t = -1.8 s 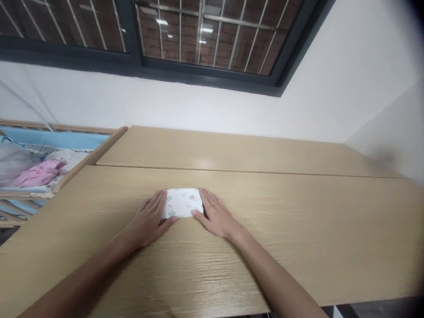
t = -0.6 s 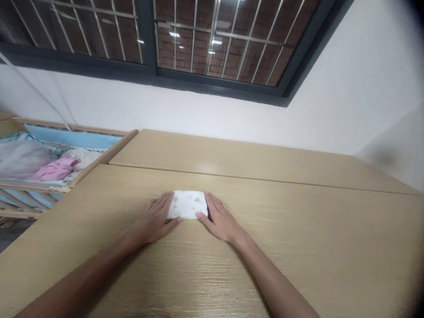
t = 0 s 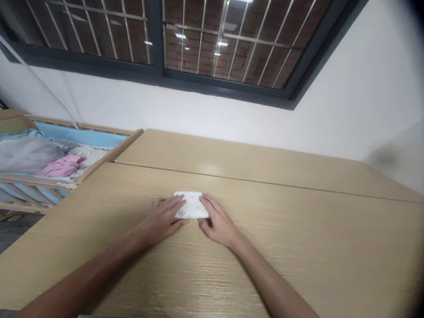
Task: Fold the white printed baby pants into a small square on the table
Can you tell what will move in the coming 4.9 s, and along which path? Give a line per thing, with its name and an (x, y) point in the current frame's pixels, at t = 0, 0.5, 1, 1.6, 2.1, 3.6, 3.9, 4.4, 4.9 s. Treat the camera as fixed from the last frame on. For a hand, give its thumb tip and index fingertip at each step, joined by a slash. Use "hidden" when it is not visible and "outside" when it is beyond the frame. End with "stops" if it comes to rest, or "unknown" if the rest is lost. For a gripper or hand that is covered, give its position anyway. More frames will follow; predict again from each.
white printed baby pants: (191, 205) (195, 210) (192, 204) (193, 215) (189, 221) outside outside outside outside
left hand: (184, 218)/(187, 204) (184, 210)/(182, 195) (197, 246)/(199, 240) (189, 221)/(188, 222) (182, 215)/(176, 218) outside outside outside outside
right hand: (202, 218)/(199, 197) (201, 193)/(204, 183) (182, 226)/(168, 211) (194, 198)/(190, 185) (194, 205)/(197, 204) outside outside outside outside

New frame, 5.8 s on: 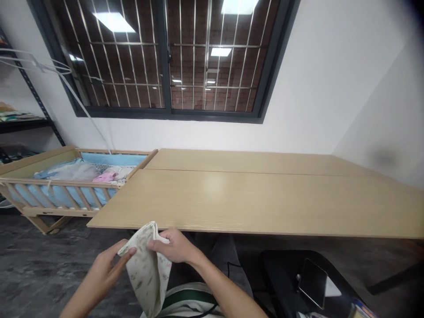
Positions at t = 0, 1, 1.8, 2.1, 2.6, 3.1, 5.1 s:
white printed baby pants: (148, 267) (165, 215) (203, 208) (203, 207) (202, 205) (202, 201) (192, 206)
left hand: (132, 248)/(134, 249) (137, 190)/(133, 194) (187, 174)/(186, 174) (232, 208)/(223, 208) (246, 241)/(233, 234) (233, 222)/(230, 225) unknown
right hand: (151, 242)/(164, 250) (197, 192)/(194, 192) (213, 177)/(213, 177) unknown

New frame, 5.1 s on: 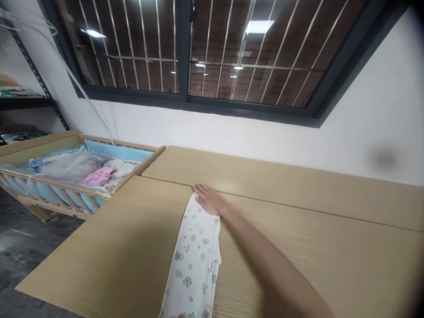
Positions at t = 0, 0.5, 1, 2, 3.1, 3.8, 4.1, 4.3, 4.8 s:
white printed baby pants: (195, 254) (210, 271) (218, 281) (216, 233) (217, 238) (212, 221) (214, 220) (211, 219) (215, 222)
right hand: (195, 198)/(193, 187) (212, 214)/(207, 203) outside (202, 263)/(191, 233) (229, 280)/(219, 240) (225, 213)/(226, 211) (218, 224)/(214, 210) (212, 234)/(206, 216) (222, 236)/(222, 211)

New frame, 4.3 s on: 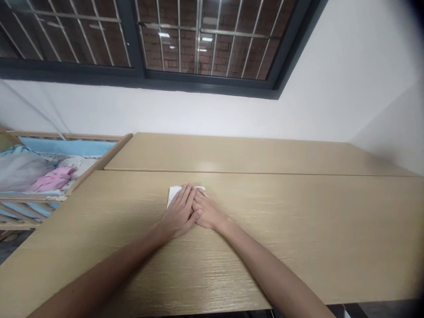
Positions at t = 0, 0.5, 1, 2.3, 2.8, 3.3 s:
white printed baby pants: (184, 196) (189, 198) (192, 196) (197, 206) (198, 205) (189, 224)
left hand: (200, 211)/(196, 188) (195, 212)/(186, 187) (188, 204)/(184, 188) (211, 241)/(210, 219) (187, 201)/(179, 205) (178, 221)/(173, 227)
right hand: (187, 209)/(180, 195) (195, 210)/(195, 187) (203, 198)/(197, 191) (191, 194)/(184, 183) (196, 191)/(198, 184) (187, 205)/(193, 204)

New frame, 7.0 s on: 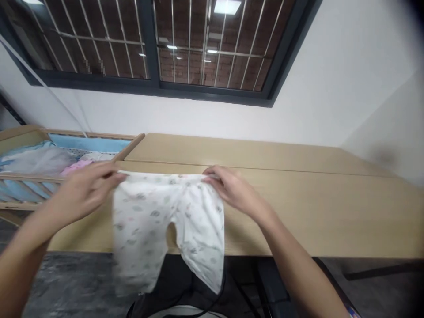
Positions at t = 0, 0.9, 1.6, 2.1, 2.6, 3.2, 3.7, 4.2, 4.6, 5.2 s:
white printed baby pants: (169, 219) (197, 205) (196, 200) (186, 200) (176, 207) (177, 208) (176, 204) (179, 206) (180, 205) (187, 215)
right hand: (206, 180)/(201, 179) (213, 170)/(212, 168) unknown

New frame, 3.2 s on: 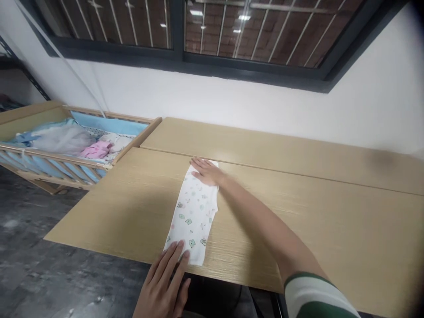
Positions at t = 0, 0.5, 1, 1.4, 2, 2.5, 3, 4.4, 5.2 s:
white printed baby pants: (195, 214) (195, 211) (198, 213) (199, 212) (212, 236) (208, 205) (207, 204) (209, 197) (206, 195)
left hand: (185, 275)/(191, 251) (178, 273)/(192, 255) (173, 271)/(193, 259) (174, 268)/(190, 261) (183, 276)/(187, 259) (200, 182)/(200, 178) (209, 252)/(202, 234) (198, 194)/(193, 182) (205, 206)/(199, 185)
right hand: (191, 174)/(188, 163) (200, 206)/(194, 191) (200, 278)/(193, 252) (202, 277)/(195, 256) (233, 287)/(221, 279) (220, 183)/(221, 180) (186, 232)/(176, 214) (221, 194)/(218, 193) (214, 198)/(214, 182)

